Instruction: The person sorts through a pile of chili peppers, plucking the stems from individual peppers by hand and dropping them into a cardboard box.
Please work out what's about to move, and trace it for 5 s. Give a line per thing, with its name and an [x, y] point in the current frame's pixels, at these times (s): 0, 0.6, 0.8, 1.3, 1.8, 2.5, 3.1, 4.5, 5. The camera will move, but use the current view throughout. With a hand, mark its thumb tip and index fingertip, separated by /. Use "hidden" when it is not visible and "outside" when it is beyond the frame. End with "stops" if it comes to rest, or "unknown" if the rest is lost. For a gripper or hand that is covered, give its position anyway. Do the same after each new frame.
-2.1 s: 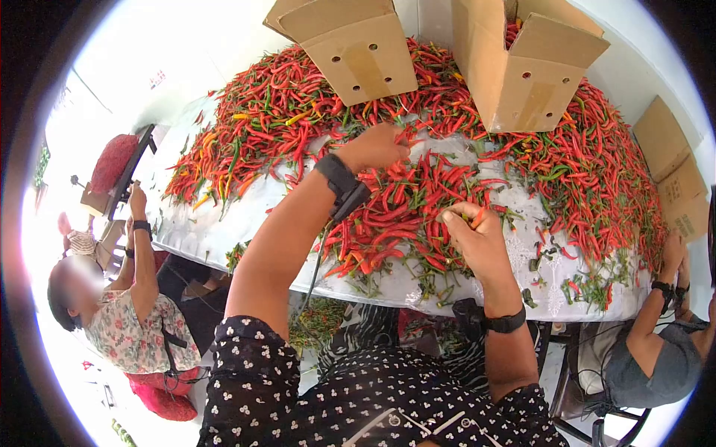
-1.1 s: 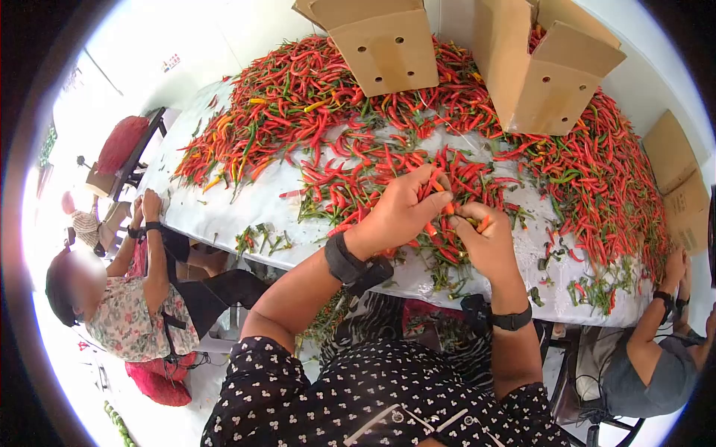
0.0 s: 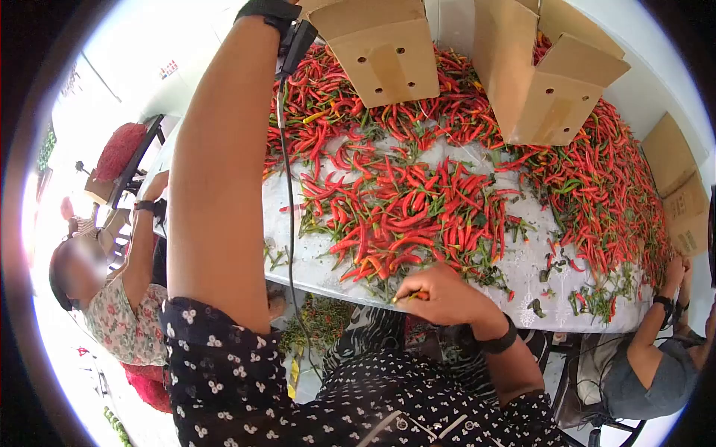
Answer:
bunch of orange chili peppers: [418, 295] [393, 303] [411, 272] [448, 269] [429, 287] [452, 242] [516, 237] [530, 257] [523, 252]
slender red chili pepper: hidden hidden hidden hidden [369, 150] [396, 176] [483, 217] hidden hidden
left hand: outside [349, 250]/[356, 224] [364, 288]/[378, 263] [360, 169]/[365, 159] [364, 151]/[368, 148] [389, 175]/[401, 169] [461, 222]/[466, 209] [467, 247]/[468, 239] [519, 263]/[521, 237]
right hand: [399, 307]/[398, 301] [384, 305]/[384, 290] [402, 277]/[400, 260] [436, 273]/[435, 258] [417, 291]/[418, 283] [420, 244]/[416, 239] [483, 219]/[481, 219] [550, 229]/[542, 231] [540, 233]/[528, 224]

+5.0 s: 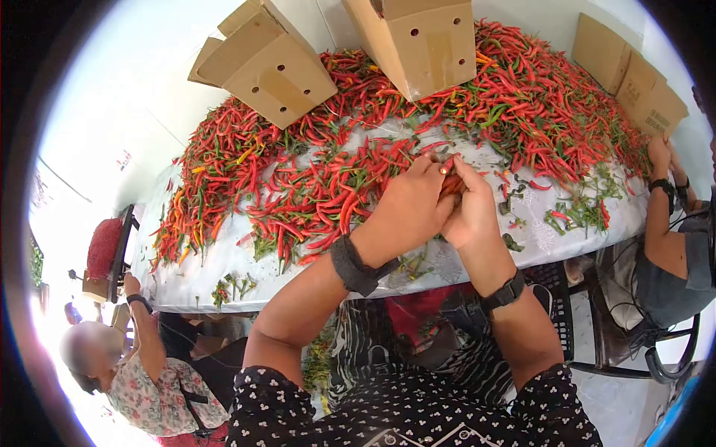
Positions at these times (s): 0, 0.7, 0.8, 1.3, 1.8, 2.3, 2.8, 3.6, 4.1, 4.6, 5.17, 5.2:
bunch of orange chili peppers: [451, 184] [319, 81] [225, 30] hidden hidden hidden hidden hidden hidden hidden hidden hidden
small red chili pepper: hidden hidden hidden [420, 240] [410, 214] [391, 217] [356, 240] hidden hidden hidden hidden hidden
left hand: [451, 198]/[441, 171] [306, 92]/[310, 76] [238, 30]/[234, 21] [283, 246]/[284, 230] [316, 209]/[314, 202] [352, 240]/[351, 228] [355, 251]/[344, 229] [173, 72]/[168, 64] [266, 243]/[263, 237] [392, 202]/[388, 192] [399, 178]/[396, 176] [399, 179]/[396, 175]
right hand: [459, 158]/[441, 155] [445, 129]/[432, 131] [450, 128]/[440, 132] [417, 231]/[422, 233] [408, 205]/[409, 206] [381, 230]/[378, 223] [363, 236]/[362, 231] [390, 223]/[392, 221] [431, 200]/[432, 208] [441, 164]/[442, 166] [414, 163]/[416, 163] [414, 164]/[415, 165]

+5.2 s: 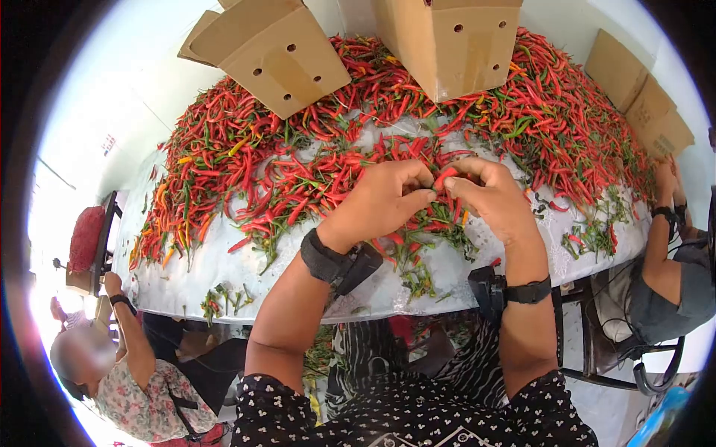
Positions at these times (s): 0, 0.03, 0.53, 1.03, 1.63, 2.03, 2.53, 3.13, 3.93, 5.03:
bunch of red chili peppers: hidden hidden hidden hidden hidden hidden [482, 177] [495, 167] [469, 178] [465, 174]
left hand: [430, 196]/[426, 192] [430, 196]/[426, 191] [417, 175]/[412, 177] [416, 182]/[414, 179] [417, 182]/[422, 178] [423, 188]/[426, 185] [435, 197]/[432, 196] [439, 191]/[437, 193] [432, 184]/[434, 182] [416, 158]/[417, 182]
right hand: [450, 180]/[447, 178] [448, 182]/[446, 180] [446, 175]/[453, 158] outside [464, 187]/[472, 180] [451, 179]/[455, 179] [451, 170]/[458, 174] [500, 141]/[492, 151] [451, 186]/[453, 184] [464, 183]/[457, 182]

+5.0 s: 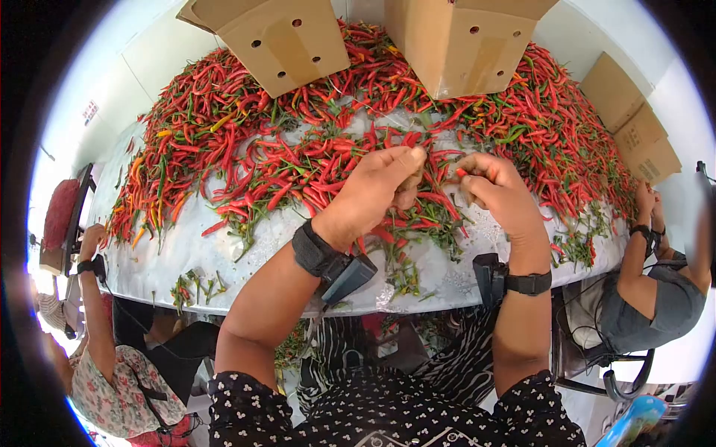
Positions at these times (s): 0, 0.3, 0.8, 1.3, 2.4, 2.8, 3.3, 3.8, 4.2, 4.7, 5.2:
bunch of red chili peppers: [463, 174] [464, 178] [466, 184] hidden [534, 139] [564, 132] [536, 163] [466, 171] [446, 175] [476, 166] [514, 172]
red chili pepper with green stem: hidden hidden hidden hidden hidden hidden hidden [426, 170] [422, 170] [449, 154] outside
left hand: [418, 152]/[416, 178] [415, 150]/[411, 173] [425, 170]/[425, 175] [426, 176]/[422, 177] [498, 285]/[497, 256] [490, 255]/[489, 237] [463, 189]/[465, 177] [424, 142]/[424, 149] [420, 152]/[421, 163] [451, 181]/[445, 170] outside
right hand: [461, 183]/[453, 182] [453, 198]/[456, 189] [436, 195]/[434, 188] [431, 192]/[433, 200] [543, 119]/[532, 122] [545, 107]/[540, 110] [547, 135]/[538, 141] [445, 173]/[444, 179] [427, 181]/[440, 181] [452, 162]/[444, 158] [494, 152]/[488, 149]

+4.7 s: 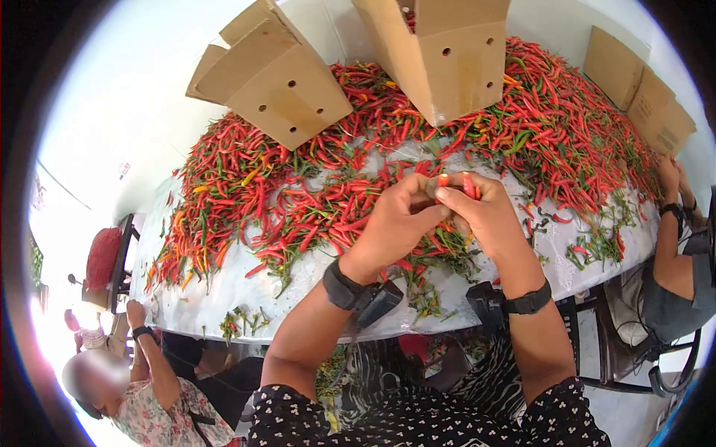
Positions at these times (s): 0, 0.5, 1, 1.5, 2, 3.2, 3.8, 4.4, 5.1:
bunch of red chili peppers: [469, 188] [508, 185] [535, 178] [505, 188] [475, 183] [489, 203] [486, 205] [473, 190] [504, 186]
red chili pepper with green stem: [441, 182] [220, 44] hidden hidden hidden hidden hidden hidden hidden
thin red chili pepper: hidden hidden hidden [430, 149] [450, 180] [471, 177] hidden hidden hidden
curved red chili pepper: hidden hidden hidden hidden hidden hidden [437, 216] [416, 192] [410, 196]
left hand: [447, 207]/[441, 197] [215, 37]/[196, 34] [450, 176]/[444, 165] [432, 173]/[431, 172] [432, 205]/[435, 202] [434, 217]/[435, 211] [429, 224]/[430, 209] [432, 200]/[439, 202] [432, 204]/[442, 197]
right hand: [443, 189]/[439, 186] [484, 170]/[480, 169] [519, 155]/[513, 157] [486, 172]/[481, 173] [452, 183]/[451, 184] [482, 169]/[478, 179] [479, 167]/[476, 179] [447, 191]/[448, 191] [478, 179]/[483, 186]

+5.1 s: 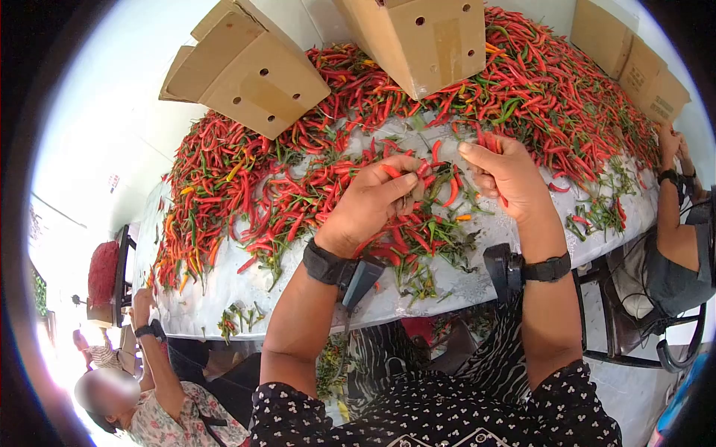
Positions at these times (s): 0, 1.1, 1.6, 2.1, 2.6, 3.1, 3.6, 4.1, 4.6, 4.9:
bunch of red chili peppers: [492, 154] [456, 170] [464, 168] [465, 160] [456, 157] [447, 165] [464, 170] [456, 171] [424, 175] [420, 183]
curved red chili pepper: [393, 172] [425, 176] [432, 165] [432, 147] [421, 146] [413, 150] [441, 141] hidden hidden hidden
dark red chili pepper: hidden hidden hidden hidden hidden [412, 178] [168, 33] hidden hidden hidden
red chili pepper with green stem: hidden hidden hidden hidden hidden hidden hidden hidden [382, 173] [388, 187]
left hand: [416, 179]/[427, 171] [427, 194]/[432, 151] [426, 195]/[429, 150] [419, 179]/[427, 167] [442, 196]/[432, 194] [424, 185]/[421, 176] [181, 50]/[168, 44] [345, 208]/[335, 200] [381, 187]/[383, 186] [387, 202]/[382, 200]
right hand: [463, 149]/[470, 155] [428, 165]/[429, 170] [437, 158]/[434, 160] [437, 148]/[435, 149] [431, 149]/[426, 145] [426, 152]/[419, 147] [463, 129]/[461, 138] [453, 137]/[447, 147] [394, 177]/[394, 171] [392, 188]/[391, 183]

